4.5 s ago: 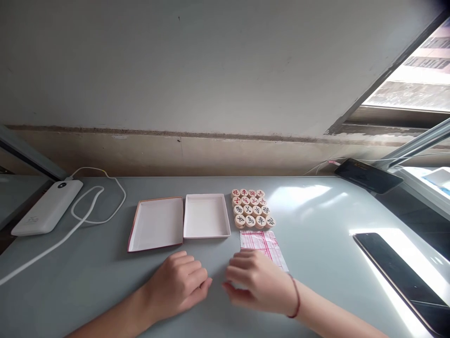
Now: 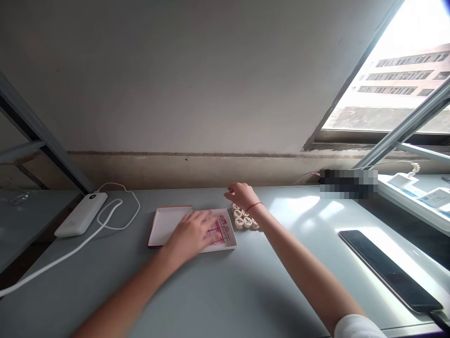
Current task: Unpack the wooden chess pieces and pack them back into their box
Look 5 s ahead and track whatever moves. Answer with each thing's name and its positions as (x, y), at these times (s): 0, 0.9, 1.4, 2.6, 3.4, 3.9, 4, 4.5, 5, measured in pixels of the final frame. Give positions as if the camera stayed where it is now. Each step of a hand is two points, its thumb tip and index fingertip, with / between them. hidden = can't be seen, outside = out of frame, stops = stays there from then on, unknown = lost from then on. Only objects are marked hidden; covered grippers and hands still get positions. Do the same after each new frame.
wooden chess piece, red character: (230, 192) (198, 215) hidden hidden hidden hidden hidden hidden hidden
wooden chess piece, red character: (242, 199) (242, 199) (239, 198) (219, 203) (205, 215) (205, 215) (205, 215) hidden hidden
left hand: (219, 233)/(218, 219) (199, 222)/(205, 214) (201, 218)/(204, 218) (208, 222)/(207, 222) (202, 219)/(207, 215) (201, 219)/(207, 214) (200, 219)/(207, 214) (214, 219)/(216, 211) (213, 218)/(216, 211)
right hand: (228, 196)/(228, 194) (205, 215)/(204, 217) (238, 202)/(238, 202) (216, 206)/(216, 201) (212, 222)/(205, 220) (210, 220)/(211, 218) (211, 221)/(210, 219) (233, 192)/(232, 190) (244, 200)/(243, 198)

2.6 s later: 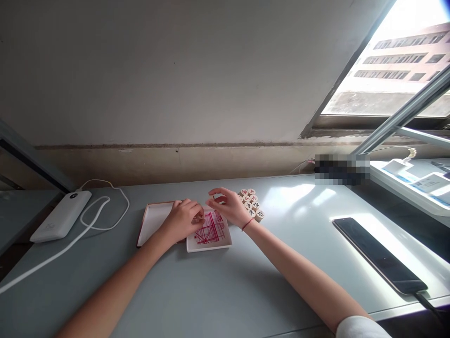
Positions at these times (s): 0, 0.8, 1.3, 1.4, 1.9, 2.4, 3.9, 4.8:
wooden chess piece, red character: (212, 198) (197, 211) (197, 211) (197, 211) hidden hidden hidden hidden
wooden chess piece, red character: (243, 192) (243, 192) (243, 192) (243, 192) (242, 192) (240, 192) (220, 202) (209, 211)
left hand: (201, 218)/(200, 218) (194, 215)/(200, 211) (194, 215)/(200, 209) (193, 215)/(200, 210) (207, 215)/(209, 206) (206, 213)/(209, 206) (212, 217)/(213, 213) (211, 218)/(210, 215)
right hand: (208, 202)/(209, 196) (205, 218)/(198, 217) (203, 216)/(204, 213) (204, 216)/(203, 215) (226, 185)/(226, 183) (238, 193)/(237, 191) (220, 206)/(217, 203) (212, 214)/(213, 216)

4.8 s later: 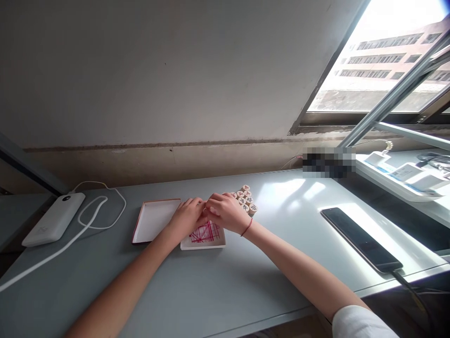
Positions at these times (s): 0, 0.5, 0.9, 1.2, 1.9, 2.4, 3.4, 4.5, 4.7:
wooden chess piece, red character: (245, 188) (243, 189) (230, 183) (216, 205) (220, 207) (215, 210) stops
left hand: (207, 215)/(206, 212) (209, 215)/(208, 210) (213, 213)/(211, 195) (215, 212)/(219, 205) (214, 215)/(214, 212) (193, 218)/(195, 210) (192, 220)/(193, 214) stops
right hand: (207, 210)/(209, 212) (240, 190)/(245, 190) (229, 185)/(231, 185) (214, 208)/(218, 208) (219, 212)/(219, 205) (215, 213)/(216, 214) (213, 200)/(208, 196) (223, 197)/(223, 193) (223, 200)/(222, 194)

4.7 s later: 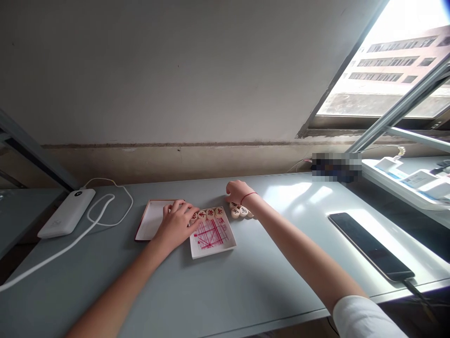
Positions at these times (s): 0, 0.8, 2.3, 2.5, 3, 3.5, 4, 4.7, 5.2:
wooden chess piece, red character: hidden (226, 202) (209, 215) (205, 221) (216, 216) (197, 227) (194, 226) (193, 225) hidden
wooden chess piece, red character: hidden hidden hidden hidden hidden (240, 197) (240, 197) (240, 199) (210, 220)
left hand: (199, 218)/(199, 212) (202, 216)/(202, 212) (205, 221)/(211, 215) (204, 226)/(206, 228) (210, 235)/(212, 237) (188, 227)/(194, 231) (180, 219)/(191, 219) (192, 219)/(196, 217) (209, 227)/(213, 210)
right hand: (229, 200)/(228, 195) (224, 205)/(225, 201) (210, 219)/(204, 217) (208, 224)/(204, 224) (219, 220)/(213, 217) (211, 226)/(202, 229) (205, 231)/(194, 232) (239, 198)/(237, 193) (209, 223)/(207, 218)

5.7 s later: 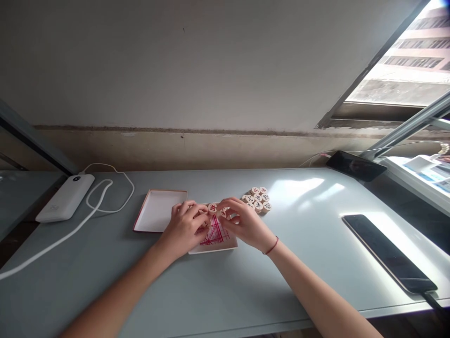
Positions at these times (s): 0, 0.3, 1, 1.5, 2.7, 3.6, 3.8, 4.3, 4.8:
wooden chess piece, red character: (221, 213) (208, 223) (204, 218) stops
wooden chess piece, red character: hidden hidden hidden (252, 190) (234, 208) (214, 217) stops
wooden chess piece, red character: (263, 190) (263, 190) hidden hidden hidden hidden (264, 190) (253, 185) (241, 203)
left hand: (206, 224)/(207, 225) (204, 227)/(208, 206) (206, 226)/(211, 205) (211, 217)/(219, 212) (214, 221)/(213, 222) (217, 225)/(218, 203) (216, 222)/(221, 202) (224, 217)/(226, 197) (225, 220)/(231, 214)
right hand: (221, 218)/(215, 215) (213, 226)/(205, 222) (224, 207)/(222, 202) (248, 193)/(248, 188) (232, 213)/(225, 208) (234, 210)/(231, 208) (261, 185)/(265, 185) (249, 184)/(251, 186) (237, 205)/(239, 202)

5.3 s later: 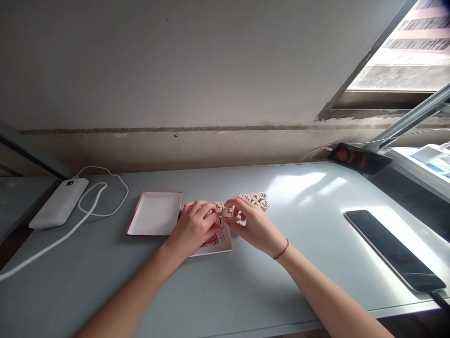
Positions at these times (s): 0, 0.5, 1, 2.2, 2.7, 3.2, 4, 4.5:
wooden chess piece, red character: (227, 211) (219, 217) stops
wooden chess piece, black character: hidden hidden (244, 197) (209, 222) (211, 240) (200, 233) (191, 233) hidden
wooden chess piece, black character: (236, 209) (236, 209) (236, 209) (236, 209) (236, 209) (236, 209) (238, 209) (228, 214)
left hand: (219, 223)/(217, 221) (199, 222)/(206, 208) (205, 222)/(203, 204) (207, 228)/(215, 218) (190, 237)/(192, 239) (191, 237)/(194, 242) (184, 227)/(191, 231) (195, 233)/(202, 228)
right hand: (228, 218)/(223, 212) (220, 219)/(220, 216) (240, 196)/(240, 194) (208, 226)/(206, 221) (210, 246)/(200, 248) (206, 237)/(201, 240) (232, 211)/(233, 200) (222, 215)/(220, 213)

